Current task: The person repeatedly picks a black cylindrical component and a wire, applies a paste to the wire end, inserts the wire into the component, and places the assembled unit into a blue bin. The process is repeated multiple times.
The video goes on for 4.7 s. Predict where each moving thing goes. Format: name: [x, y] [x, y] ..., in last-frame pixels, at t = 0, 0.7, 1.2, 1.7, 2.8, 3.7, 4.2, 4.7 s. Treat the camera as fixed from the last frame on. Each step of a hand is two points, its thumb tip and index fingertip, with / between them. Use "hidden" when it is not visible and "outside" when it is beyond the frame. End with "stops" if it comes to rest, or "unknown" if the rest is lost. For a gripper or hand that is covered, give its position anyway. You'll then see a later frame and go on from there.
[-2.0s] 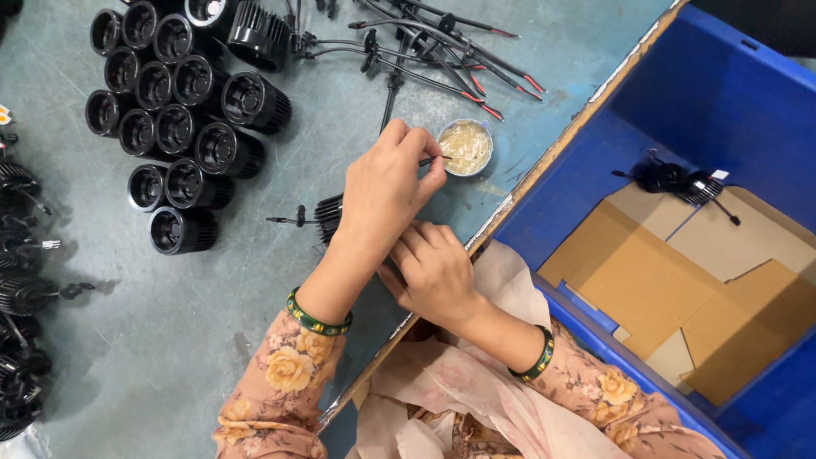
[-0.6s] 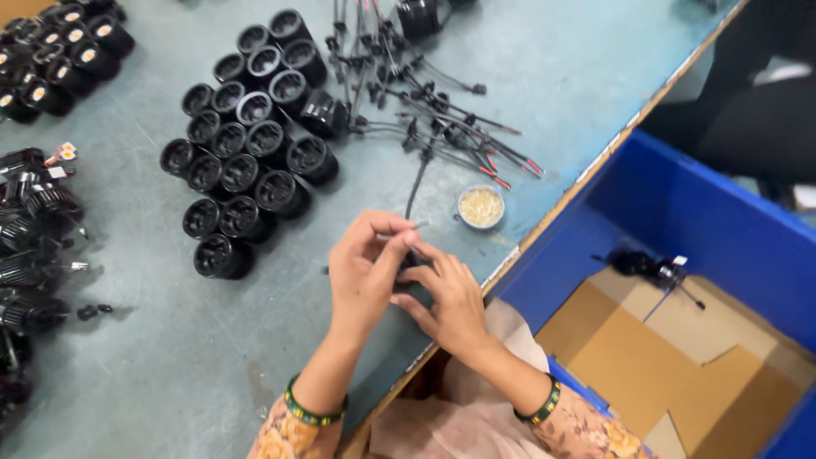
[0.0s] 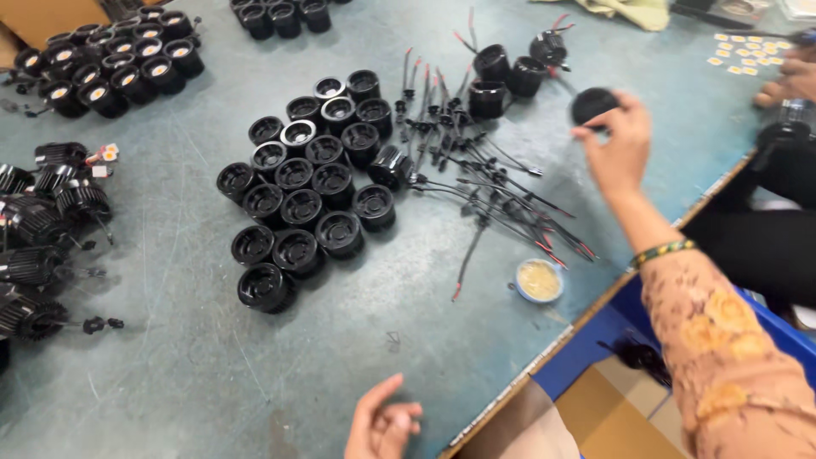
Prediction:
black finned cylindrical housing with wire: [594, 110] [541, 97] [541, 97] [541, 97] [541, 97] [541, 97] [541, 97] hidden
black finned cylindrical housing: [265, 287] [265, 287] [265, 287] [280, 286] [259, 380] [247, 383] stops
black wire with red tip and connector: hidden hidden [528, 190] [565, 100] [362, 315] [389, 417] [417, 416] [446, 413]
left hand: [401, 403]/[396, 376] [442, 413]/[431, 387] [383, 382]/[370, 353] [312, 288]/[262, 263] [307, 388]/[269, 352] [363, 427]/[353, 429] [383, 431]/[371, 425] [336, 421]/[330, 416]
right hand: [572, 130]/[591, 126] [512, 147]/[517, 144] [524, 193]/[528, 187] [554, 123]/[557, 121] [353, 364]/[332, 337] [416, 424]/[418, 407] [429, 444]/[414, 384] [432, 408]/[419, 410]

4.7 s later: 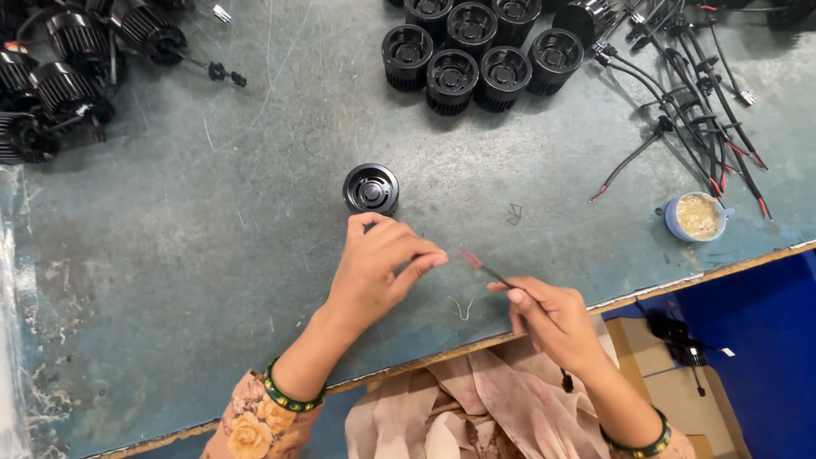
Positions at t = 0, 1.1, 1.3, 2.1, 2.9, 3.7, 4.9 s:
black finned cylindrical housing: [371, 191] [371, 191] [371, 191] [416, 225] [424, 227] [441, 244] [455, 269]
black wire with red tip and connector: [523, 300] [481, 322] [488, 308] [493, 317] [495, 300] [489, 301] [511, 282]
left hand: [438, 262]/[433, 256] [459, 275]/[461, 270] [418, 242]/[400, 218] [393, 210]/[432, 220] [377, 203]/[442, 201] [426, 256]/[429, 212] [492, 317]/[450, 227]
right hand: [513, 290]/[492, 287] [477, 292]/[467, 285] [483, 275]/[476, 269] [477, 281]/[475, 271] [466, 279]/[469, 273] [464, 275]/[471, 275] [495, 277]/[523, 249]

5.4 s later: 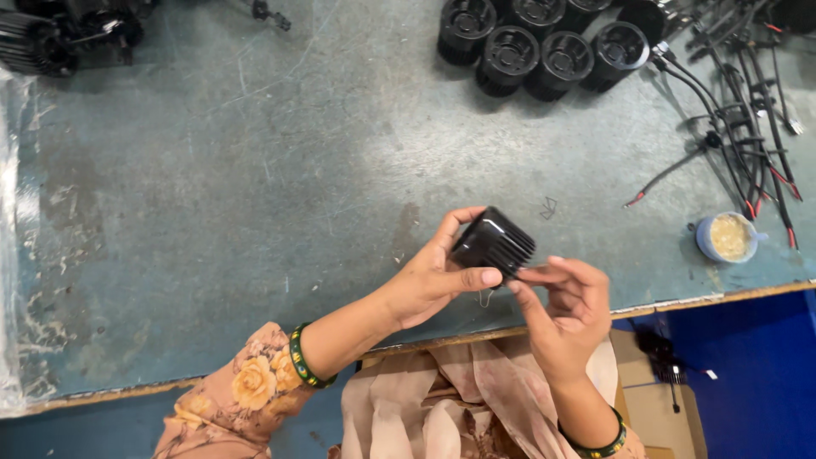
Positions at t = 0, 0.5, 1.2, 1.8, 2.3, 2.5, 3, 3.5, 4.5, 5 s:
black finned cylindrical housing: [493, 247] [495, 275] [505, 281] [514, 287] [517, 277] [520, 269] [505, 249] [500, 255] [506, 296] [543, 197]
black wire with red tip and connector: [523, 283] hidden hidden [532, 335] [519, 338] [503, 331] [510, 318] [503, 327] [625, 303] [587, 259]
left hand: [490, 279]/[487, 213] [512, 321]/[506, 232] [520, 331]/[515, 237] [524, 333]/[522, 244] [521, 330]/[506, 268] [519, 319]/[509, 268] [505, 294]/[499, 245] [493, 292]/[502, 259] [503, 338]/[505, 258] [619, 272]/[624, 247]
right hand: [519, 288]/[555, 261] [516, 304]/[506, 288] [545, 295]/[547, 291] [525, 299]/[535, 297] [524, 302]/[530, 294] [523, 303]/[529, 292] [506, 304]/[499, 303] [547, 299]/[565, 273] [733, 276]/[727, 290] [648, 266]/[655, 263]

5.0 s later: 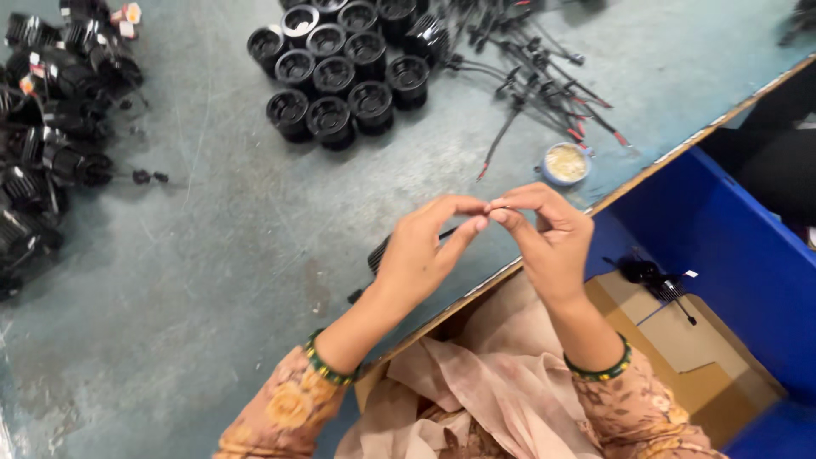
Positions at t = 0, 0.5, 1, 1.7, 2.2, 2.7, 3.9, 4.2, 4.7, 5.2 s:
black wire with red tip and connector: [453, 229] [502, 158] [528, 165] [532, 174] [535, 175] [538, 178] [537, 158] stops
left hand: [477, 228]/[474, 207] [526, 157]/[523, 149] [540, 170]/[536, 161] [537, 176]/[536, 167] [538, 177]/[537, 168] [540, 180]/[539, 171] [556, 159]/[559, 149] [557, 161]/[558, 151] [551, 154]/[548, 148] [553, 161]/[552, 154]
right hand: [500, 211]/[504, 207] [470, 239]/[488, 207] [458, 246]/[472, 223] [462, 251]/[474, 233] [462, 251]/[475, 234] [463, 252]/[476, 235] [465, 243]/[476, 230] stops

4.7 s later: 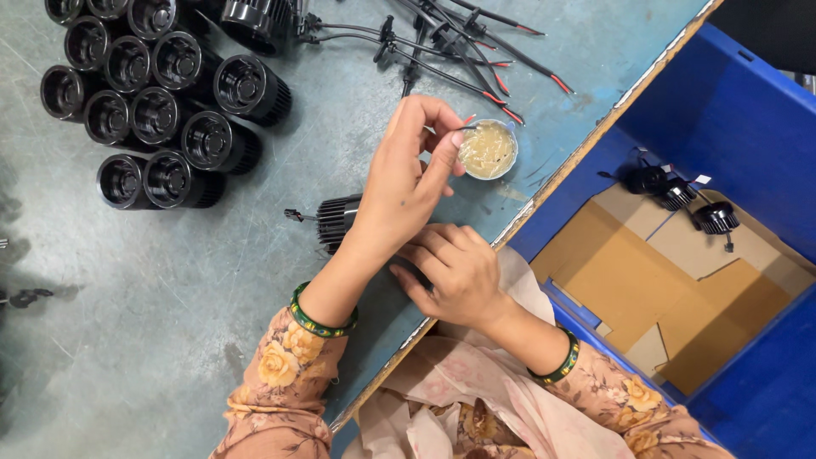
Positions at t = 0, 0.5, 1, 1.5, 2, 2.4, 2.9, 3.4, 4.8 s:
black wire with red tip and connector: [436, 144] [437, 152] [474, 159] [476, 159] [476, 156] [445, 152] [452, 152] [436, 169] [442, 164]
left hand: [461, 137]/[455, 127] [466, 145]/[463, 135] [473, 159]/[470, 154] [466, 165]/[469, 155] [476, 159]/[473, 153] [464, 145]/[461, 139] [453, 154]/[448, 146] [443, 181]/[449, 164] [448, 166]/[437, 160]

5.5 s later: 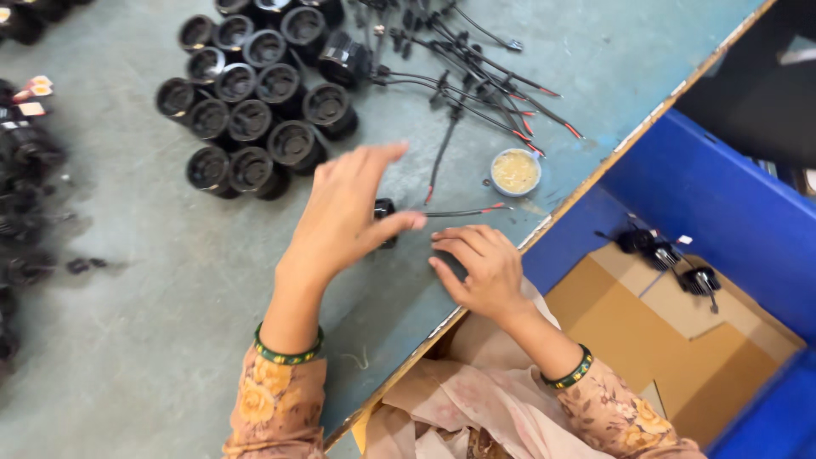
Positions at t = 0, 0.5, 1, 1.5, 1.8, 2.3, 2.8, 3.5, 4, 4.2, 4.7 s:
black finned cylindrical housing: [381, 222] [434, 230] [558, 201] outside outside outside stops
black wire with red tip and connector: [446, 213] [384, 160] [605, 111] outside outside outside hidden hidden hidden hidden hidden
black wire with red tip and connector: [444, 84] [444, 84] [444, 84] [444, 84] [444, 84] [444, 84] [444, 84] [444, 84] [447, 83] [463, 81] [437, 21]
left hand: [418, 224]/[400, 147] [447, 236]/[426, 185] [440, 264]/[453, 213] [454, 243]/[457, 227] [468, 252]/[472, 235] [474, 241]/[478, 226] [395, 179]/[383, 162] [459, 174]/[434, 146] [432, 86]/[436, 56] [434, 73]/[442, 59] [378, 82]/[377, 75]
right hand: [435, 259]/[438, 247] [434, 266]/[459, 201] [584, 203]/[559, 174] [599, 1]/outside outside [548, 49]/outside [567, 131]/[571, 123] [575, 120]/[567, 123] [553, 132]/[558, 130] [548, 137]/[555, 134] [552, 133]/[555, 138]

